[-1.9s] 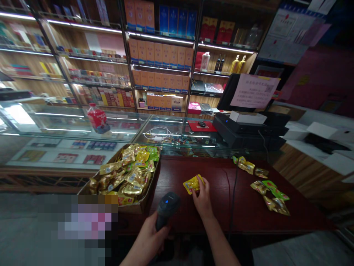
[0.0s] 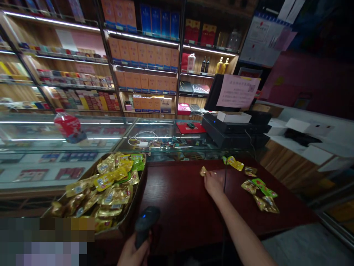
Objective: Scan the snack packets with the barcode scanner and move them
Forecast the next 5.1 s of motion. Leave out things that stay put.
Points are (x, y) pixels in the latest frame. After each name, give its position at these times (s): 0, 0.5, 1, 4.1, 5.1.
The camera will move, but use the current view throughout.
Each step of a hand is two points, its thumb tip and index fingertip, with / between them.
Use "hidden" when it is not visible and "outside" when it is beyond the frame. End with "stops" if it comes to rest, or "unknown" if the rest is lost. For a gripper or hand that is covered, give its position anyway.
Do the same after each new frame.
black barcode scanner: (145, 222) (150, 235) (156, 234) (146, 223) (164, 228)
gold foil snack packet: (205, 172) (184, 194) (176, 194) hidden hidden
yellow snack packet: (236, 164) (236, 164) (236, 164) (193, 188) (190, 197)
green snack packet: (225, 160) (225, 160) (225, 160) (188, 190) (187, 205)
left hand: (154, 235)/(152, 237) (158, 256)/(153, 256) (163, 255)/(160, 254) (154, 239)/(151, 238) (169, 249)/(166, 246)
right hand: (207, 177)/(206, 173) (184, 189)/(184, 181) (180, 183)/(181, 180) (191, 196)/(196, 181) (196, 201)/(193, 188)

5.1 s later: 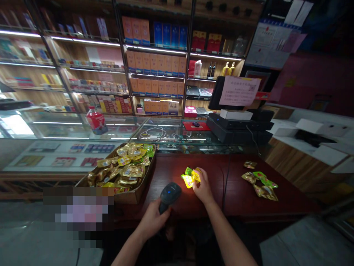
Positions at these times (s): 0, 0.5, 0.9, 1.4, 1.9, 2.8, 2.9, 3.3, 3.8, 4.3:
black barcode scanner: (169, 195) (170, 194) (168, 193) (168, 192) (169, 194) (169, 193) (165, 195) (164, 191) stops
yellow snack packet: (191, 178) (197, 175) (165, 159) (128, 164) stops
green snack packet: (188, 173) (188, 173) (188, 173) (185, 179) (193, 174) (163, 152) (151, 145) (148, 150) stops
gold foil snack packet: (249, 177) (249, 177) (249, 177) (249, 177) (249, 177) (249, 177) (249, 177) (249, 177) (221, 177) (194, 177)
left hand: (172, 209)/(170, 208) (174, 206)/(172, 205) (170, 207)/(170, 202) (170, 206)/(169, 204) (173, 205)/(171, 204) (171, 206)/(171, 202) (170, 207)/(171, 201) (171, 202)/(168, 203) (171, 199)/(169, 200) (172, 200)/(168, 203)
right hand: (197, 183)/(194, 171) (198, 179)/(200, 171) (166, 162)/(168, 154) (181, 166)/(185, 160) (191, 175)/(198, 169) (164, 149)/(169, 143) (147, 145)/(151, 138) (173, 148)/(176, 147) unknown

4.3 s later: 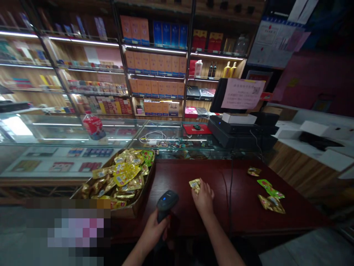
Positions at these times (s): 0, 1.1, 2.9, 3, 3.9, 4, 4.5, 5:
green snack packet: (270, 188) (270, 188) (228, 179) (225, 179) (198, 184) (194, 184) (191, 180) (188, 181)
right hand: (196, 189)/(200, 179) (189, 183)/(193, 175) (215, 178)/(220, 176) unknown

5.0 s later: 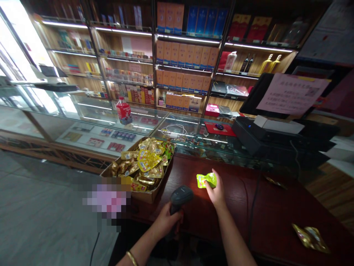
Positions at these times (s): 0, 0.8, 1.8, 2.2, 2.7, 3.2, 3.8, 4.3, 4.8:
green snack packet: (206, 180) (167, 146) (163, 150) stops
gold foil snack packet: (311, 239) hidden (299, 219) (215, 187) (210, 186) (215, 185) hidden hidden hidden
gold foil snack packet: (274, 182) (274, 182) (274, 182) (274, 182) (274, 182) (274, 182) (274, 182) (274, 182) (223, 175)
left hand: (184, 212)/(181, 209) (182, 208)/(180, 205) (183, 203)/(180, 208) (184, 211)/(180, 212) (186, 215)/(183, 214) (184, 215)/(183, 211) (182, 208)/(182, 205) unknown
right hand: (207, 181)/(213, 170) (173, 148)/(167, 142) (272, 199)/(277, 196) (212, 192)/(219, 181) (213, 195)/(214, 179) (211, 185)/(215, 177) (144, 160)/(142, 149) (245, 167)/(255, 167) (220, 179)/(217, 174)

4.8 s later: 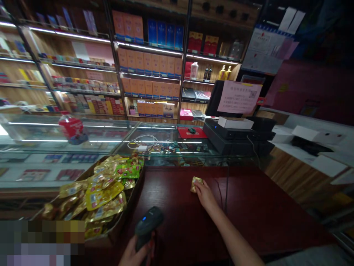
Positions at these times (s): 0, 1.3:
black barcode scanner: (148, 225) (132, 253)
gold foil snack packet: (196, 184) (176, 204)
left hand: (153, 238)/(153, 236) outside
right hand: (196, 186)/(193, 182) (180, 213)/(182, 197)

